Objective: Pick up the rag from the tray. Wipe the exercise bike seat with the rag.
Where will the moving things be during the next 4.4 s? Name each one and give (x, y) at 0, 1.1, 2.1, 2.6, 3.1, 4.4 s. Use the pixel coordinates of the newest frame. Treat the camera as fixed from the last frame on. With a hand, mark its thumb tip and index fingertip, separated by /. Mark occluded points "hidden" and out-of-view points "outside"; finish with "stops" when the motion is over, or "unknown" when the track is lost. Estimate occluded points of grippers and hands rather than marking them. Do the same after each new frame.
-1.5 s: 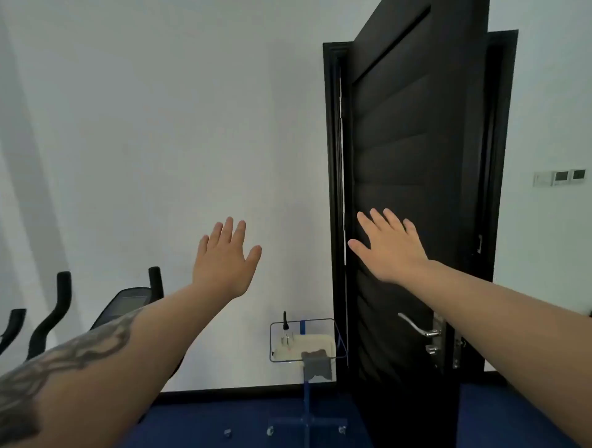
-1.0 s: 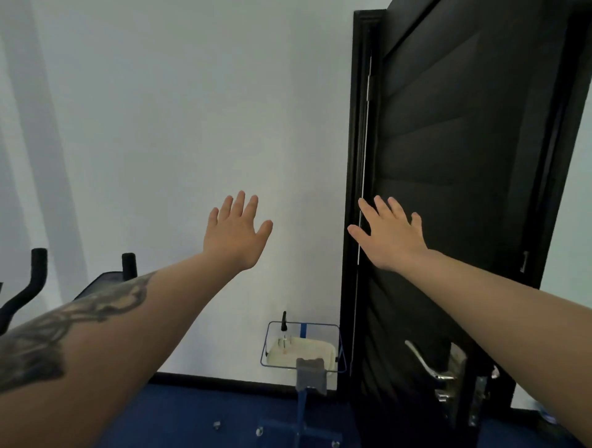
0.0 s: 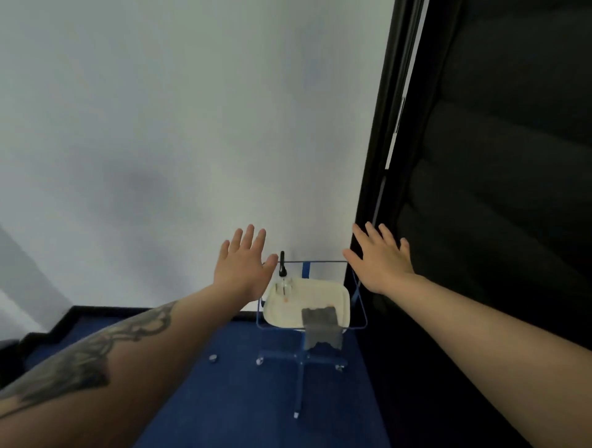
gray cleaning rag: (322, 327) (322, 327) (231, 333) outside hidden hidden
left hand: (273, 251)/(261, 224) (302, 323)/(291, 315) (198, 357)/(176, 350) unknown
right hand: (348, 246)/(356, 221) (324, 332)/(323, 321) (237, 317)/(237, 314) outside unknown

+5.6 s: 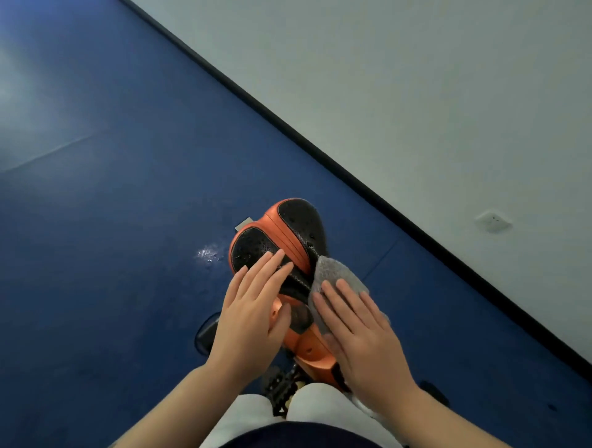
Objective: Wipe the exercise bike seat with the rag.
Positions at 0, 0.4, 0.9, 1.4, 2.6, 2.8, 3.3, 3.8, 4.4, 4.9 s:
gray cleaning rag: (337, 290) (330, 280) (292, 248) (290, 251) (289, 269) (299, 270) (352, 318) (324, 295) (314, 266) (303, 234)
left hand: (287, 304)/(291, 264) (264, 304)/(254, 264) (239, 290)/(233, 243) (231, 268)/(237, 229) (236, 254)/(254, 225) (256, 260)/(272, 230) (286, 267)/(297, 239) (290, 266)/(297, 237) (277, 237)/(278, 211) (276, 235)/(277, 210)
right hand: (325, 330)/(317, 292) (308, 326)/(301, 283) (255, 275)/(262, 235) (256, 263)/(267, 227) (256, 272)/(269, 238) (258, 274)/(279, 240) (333, 313)/(350, 281) (324, 283)/(335, 251) (314, 254)/(329, 221) (293, 236)/(290, 200)

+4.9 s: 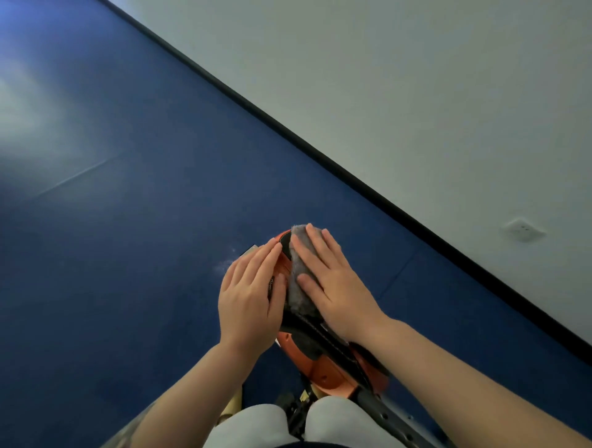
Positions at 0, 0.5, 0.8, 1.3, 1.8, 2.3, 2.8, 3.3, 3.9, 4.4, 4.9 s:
gray cleaning rag: (307, 270) (301, 262) (284, 262) (289, 251) (307, 259) (312, 290) (345, 345) (350, 354) (363, 354) (317, 333) (311, 326)
left hand: (279, 271)/(279, 244) (269, 284)/(257, 253) (262, 289)/(249, 256) (255, 282)/(255, 248) (280, 254)/(296, 228) (281, 258)/(301, 235) (315, 275)/(335, 261) (314, 273)/(335, 260) (309, 269)/(330, 260) (315, 263)/(339, 266) (315, 259)/(338, 265)
right hand: (297, 272)/(293, 233) (291, 270)/(274, 242) (256, 247)/(254, 250) (278, 223)/(276, 229) (316, 236)/(329, 226) (310, 275)/(333, 258) (353, 332)/(365, 321) (365, 344)/(381, 325) (380, 360)/(417, 378) (323, 319)/(337, 360) (318, 317)/(338, 363)

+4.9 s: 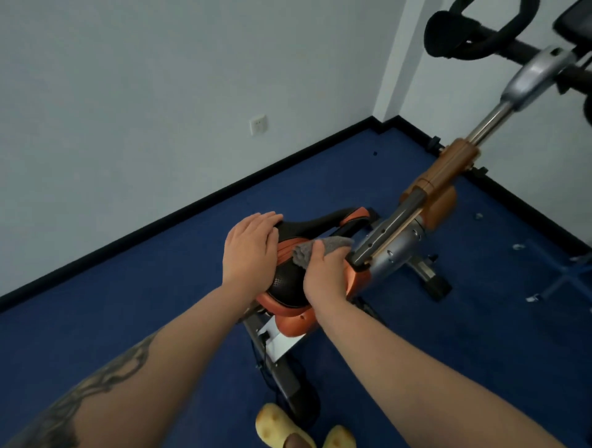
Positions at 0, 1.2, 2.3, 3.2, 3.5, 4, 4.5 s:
gray cleaning rag: (321, 251) (318, 246) (309, 248) (280, 275) (290, 263) (277, 278) (274, 282)
left hand: (273, 227)/(281, 214) (290, 221)/(302, 219) (283, 217)/(296, 219) (299, 232)/(322, 236) stops
right hand: (319, 239)/(349, 239) (317, 236)/(346, 242) (301, 238)/(346, 235) (267, 249)/(300, 247) (289, 243)/(317, 240) (269, 261)/(303, 261) (276, 272)/(277, 323)

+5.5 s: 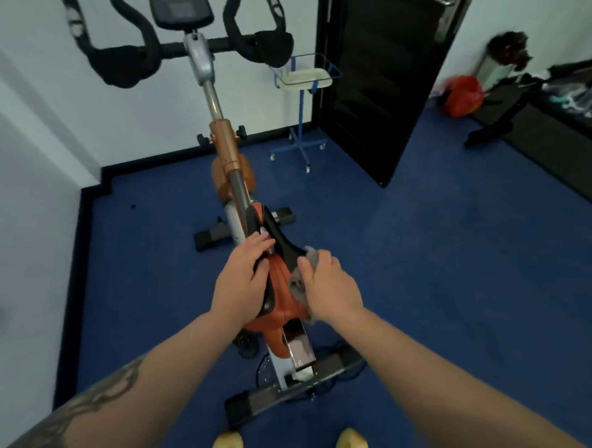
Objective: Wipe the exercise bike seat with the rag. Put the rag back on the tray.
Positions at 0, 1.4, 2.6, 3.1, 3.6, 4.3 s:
gray cleaning rag: (304, 277) hidden (324, 270) (452, 219) (529, 159) (461, 84)
left hand: (264, 259)/(274, 237) (236, 268)/(239, 255) (295, 291)/(276, 267) (397, 228)/(384, 206) (476, 165)/(458, 153) (430, 90)/(420, 84)
right hand: (305, 258)/(319, 252) (239, 210)/(240, 218) (331, 273)/(314, 268) (448, 213)/(436, 207) (529, 152)/(518, 151) (460, 80)/(451, 80)

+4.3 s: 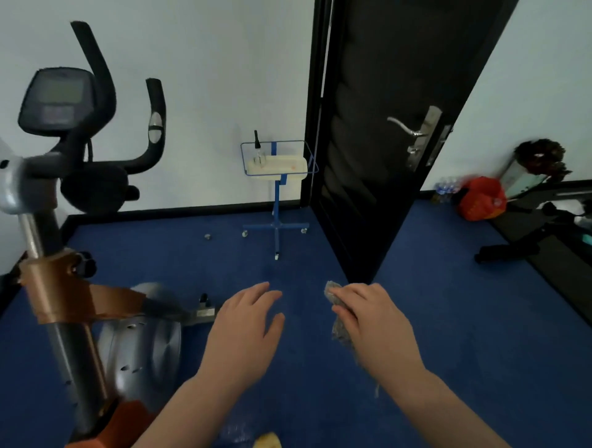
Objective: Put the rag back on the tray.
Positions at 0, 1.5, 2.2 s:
gray cleaning rag: (339, 309) (309, 135) (297, 136)
left hand: (281, 312)/(281, 287) (264, 127)/(261, 125) (266, 129)/(264, 130)
right hand: (336, 303)/(329, 294) (304, 126)/(301, 122) (294, 130)/(291, 131)

